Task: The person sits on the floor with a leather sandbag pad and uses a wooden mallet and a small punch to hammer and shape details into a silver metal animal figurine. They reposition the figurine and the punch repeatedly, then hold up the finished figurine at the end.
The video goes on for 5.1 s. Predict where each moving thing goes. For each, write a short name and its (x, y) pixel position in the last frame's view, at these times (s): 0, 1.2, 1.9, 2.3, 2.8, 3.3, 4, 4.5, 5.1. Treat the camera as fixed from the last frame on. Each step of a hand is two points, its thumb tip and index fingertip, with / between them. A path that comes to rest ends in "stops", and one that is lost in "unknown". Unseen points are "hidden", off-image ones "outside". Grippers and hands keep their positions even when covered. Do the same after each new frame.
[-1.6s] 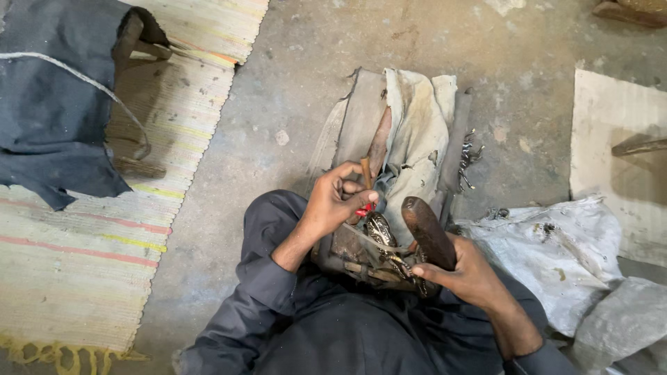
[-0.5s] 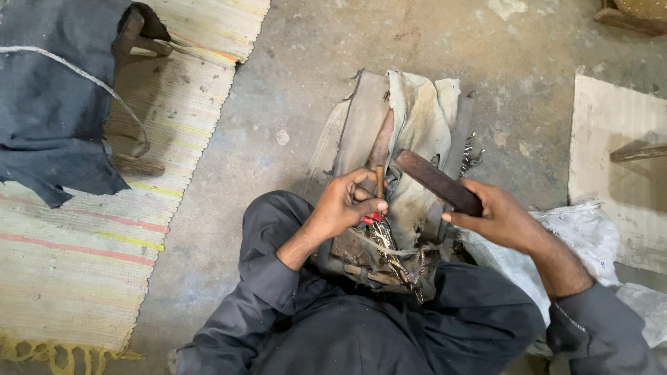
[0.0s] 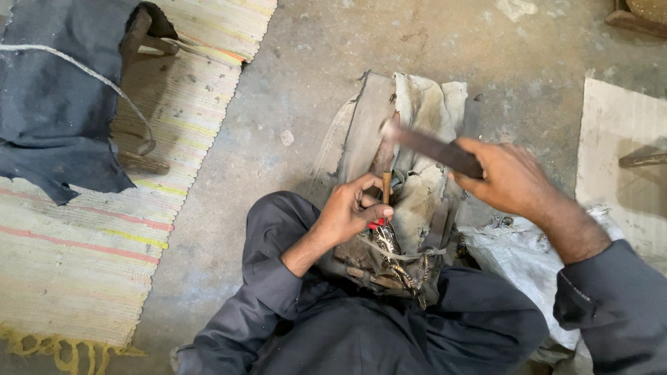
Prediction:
dark wooden mallet stick: (459, 159) (494, 165) (468, 164) (466, 147) (464, 137) (489, 167) (465, 161) (469, 158) (496, 154)
small wooden-handled punch: (387, 193) (385, 192) (376, 181) (386, 190) stops
left hand: (391, 210)/(385, 189) (389, 211)/(386, 193) (382, 198)/(381, 181) (390, 206)/(390, 192) stops
right hand: (454, 180)/(456, 162) (483, 177)/(461, 148) (462, 182)/(451, 152) (458, 167)/(462, 142) (463, 164)/(461, 137) (476, 183)/(453, 155) (462, 178)/(452, 154) (465, 176)/(456, 159) (480, 166)/(467, 140)

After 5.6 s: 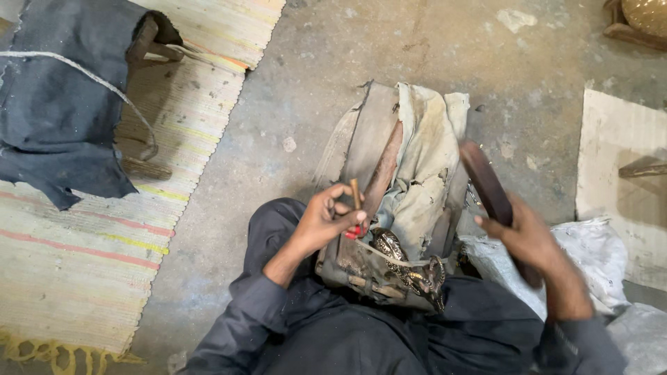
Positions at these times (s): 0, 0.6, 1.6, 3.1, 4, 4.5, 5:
small wooden-handled punch: (357, 200) (359, 242) (357, 192) (360, 260) hidden hidden hidden
silver metal animal figurine: (395, 253) (393, 249) (438, 251) (379, 211) stops
thin beige strap: (394, 261) (394, 261) hidden (386, 278) (382, 182) (386, 185) (388, 188)
left hand: (363, 216)/(363, 199) (361, 259)/(362, 239) (365, 195)/(354, 179) (358, 266)/(356, 259) (333, 186)/(329, 178) (356, 162)/(359, 152) (358, 181)/(361, 171)
right hand: (480, 222)/(489, 204) (402, 280)/(418, 245) (439, 283)/(462, 269) (389, 264)/(398, 259) (356, 261)/(394, 201) (357, 262)/(396, 202) (354, 266)/(395, 204)

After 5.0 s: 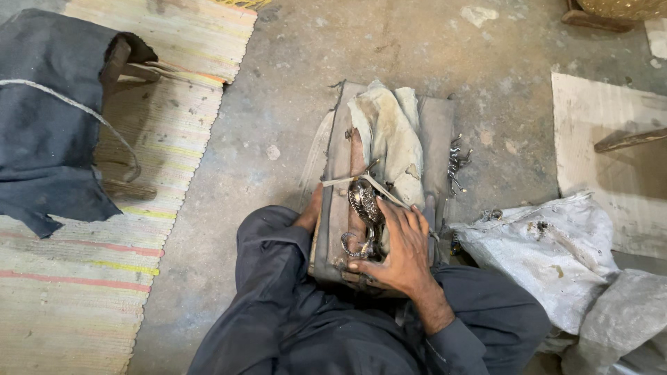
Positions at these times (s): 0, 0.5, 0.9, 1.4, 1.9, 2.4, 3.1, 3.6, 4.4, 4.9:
dark wooden mallet stick: hidden hidden hidden hidden hidden hidden (463, 254) (463, 250) (485, 249) (488, 247)
small wooden-handled punch: hidden hidden (356, 269) (316, 274) (305, 224) (324, 203) (356, 204) (390, 225) (392, 223) (396, 222)
silver metal animal figurine: (365, 208) (365, 208) (374, 209) (367, 237) (367, 237) (367, 237) (367, 237) (373, 252) stops
thin beige strap: (370, 179) (379, 203) (379, 203) (379, 203) (379, 206) (382, 205) (380, 221) stops
left hand: (345, 182)/(347, 173) (343, 269)/(333, 225) (364, 273)/(345, 252) (340, 286)/(323, 271) (313, 226)/(313, 222) (330, 213)/(334, 200) (356, 222)/(359, 196) (384, 238)/(394, 216) (380, 234)/(392, 214) (362, 237)/(394, 212)
right hand: (348, 265)/(382, 198) (351, 261)/(382, 196) (360, 255)/(389, 193) (382, 285)/(403, 225) (429, 240)/(433, 223) (430, 221)/(431, 208) (452, 265)/(445, 250) (450, 270)/(467, 248) (482, 256)/(490, 231) (483, 256)/(494, 237)

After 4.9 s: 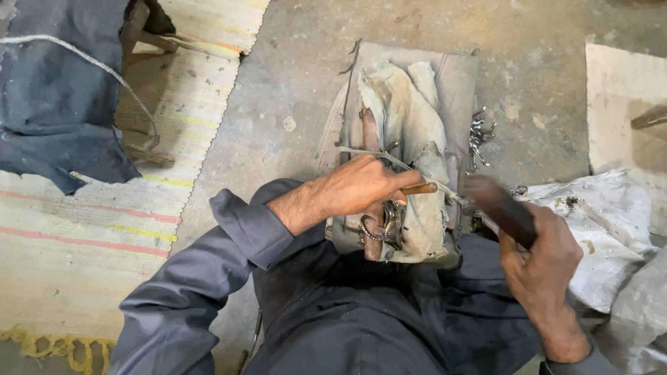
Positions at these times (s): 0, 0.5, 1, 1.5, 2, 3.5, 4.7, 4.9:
dark wooden mallet stick: (513, 217) (516, 211) (509, 219) (507, 214) (533, 213) (532, 210) (521, 175) (527, 175)
small wooden-handled punch: (415, 190) (414, 186) (418, 188) (417, 183) (421, 185) (423, 182) (404, 168) (407, 169)
silver metal animal figurine: (391, 214) (391, 212) (392, 211) (393, 209) (392, 207) (392, 203) stops
left hand: (379, 205)/(413, 179) (388, 197)/(414, 175) (383, 196)/(416, 176) (394, 189)/(416, 170) (400, 193)/(425, 172) (409, 192)/(430, 174) (402, 184)/(401, 159) (405, 185)/(405, 163)
right hand: (507, 227)/(520, 206) (512, 220)/(520, 197) (510, 222)/(525, 205) (507, 221)/(519, 201) (500, 221)/(521, 202) (501, 225)/(522, 210) (509, 184)/(509, 153) (511, 175)/(518, 156)

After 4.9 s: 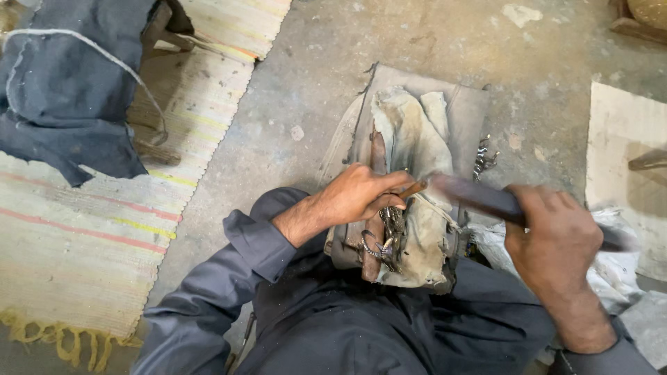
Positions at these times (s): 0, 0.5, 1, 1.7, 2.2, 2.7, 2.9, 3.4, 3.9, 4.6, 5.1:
dark wooden mallet stick: (523, 211) (521, 199) (526, 193) (513, 188) (529, 196) (524, 194) (530, 208) (524, 177) (523, 194) (525, 189) (511, 170)
small wooden-handled punch: (409, 193) (404, 191) (408, 190) (405, 188) (407, 187) (410, 189) (403, 179) (403, 181) (403, 185) (405, 180) (407, 179)
left hand: (405, 208)/(407, 186) (401, 205)/(406, 181) (396, 200)/(407, 177) (398, 202)/(405, 176) (393, 195)/(411, 175) (398, 202)/(413, 179) (399, 191)/(414, 170) (398, 200)/(405, 173) stops
right hand: (508, 209)/(517, 192) (512, 204)/(527, 189) (512, 206)/(520, 185) (512, 196)/(510, 179) (510, 193)/(513, 175) (513, 203)/(521, 184) (513, 214)/(511, 193) (497, 185)/(516, 176) (508, 198)/(507, 176) (515, 190)/(517, 174) (505, 186)/(508, 168)

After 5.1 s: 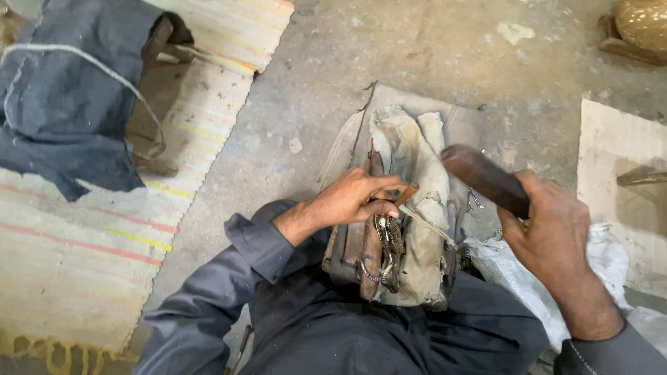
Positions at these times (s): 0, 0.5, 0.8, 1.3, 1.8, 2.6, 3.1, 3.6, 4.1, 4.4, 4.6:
dark wooden mallet stick: (505, 190) (520, 209) (516, 203) (506, 187) (514, 207) (489, 215) (465, 267) (453, 213) (497, 152) (489, 147) (496, 156)
small wooden-handled punch: (404, 196) (404, 198) (403, 195) (407, 195) (405, 199) (374, 172) (348, 191) (379, 182) (380, 185) stops
left hand: (399, 216)/(407, 187) (396, 212)/(408, 187) (400, 216)/(405, 186) (397, 215)/(408, 186) (399, 217)/(411, 189) (377, 187)/(379, 167) (357, 209)/(356, 189) (386, 198)/(376, 175) (389, 202)/(377, 178) stops
right hand: (500, 205)/(503, 187) (508, 210)/(504, 193) (502, 203)/(504, 184) (498, 205)/(507, 185) (500, 211)/(504, 193) (488, 237)/(495, 218) (445, 278)/(447, 271) (446, 244)/(451, 229) (473, 166)/(449, 133) (471, 166)/(454, 133) (480, 172)/(460, 139)

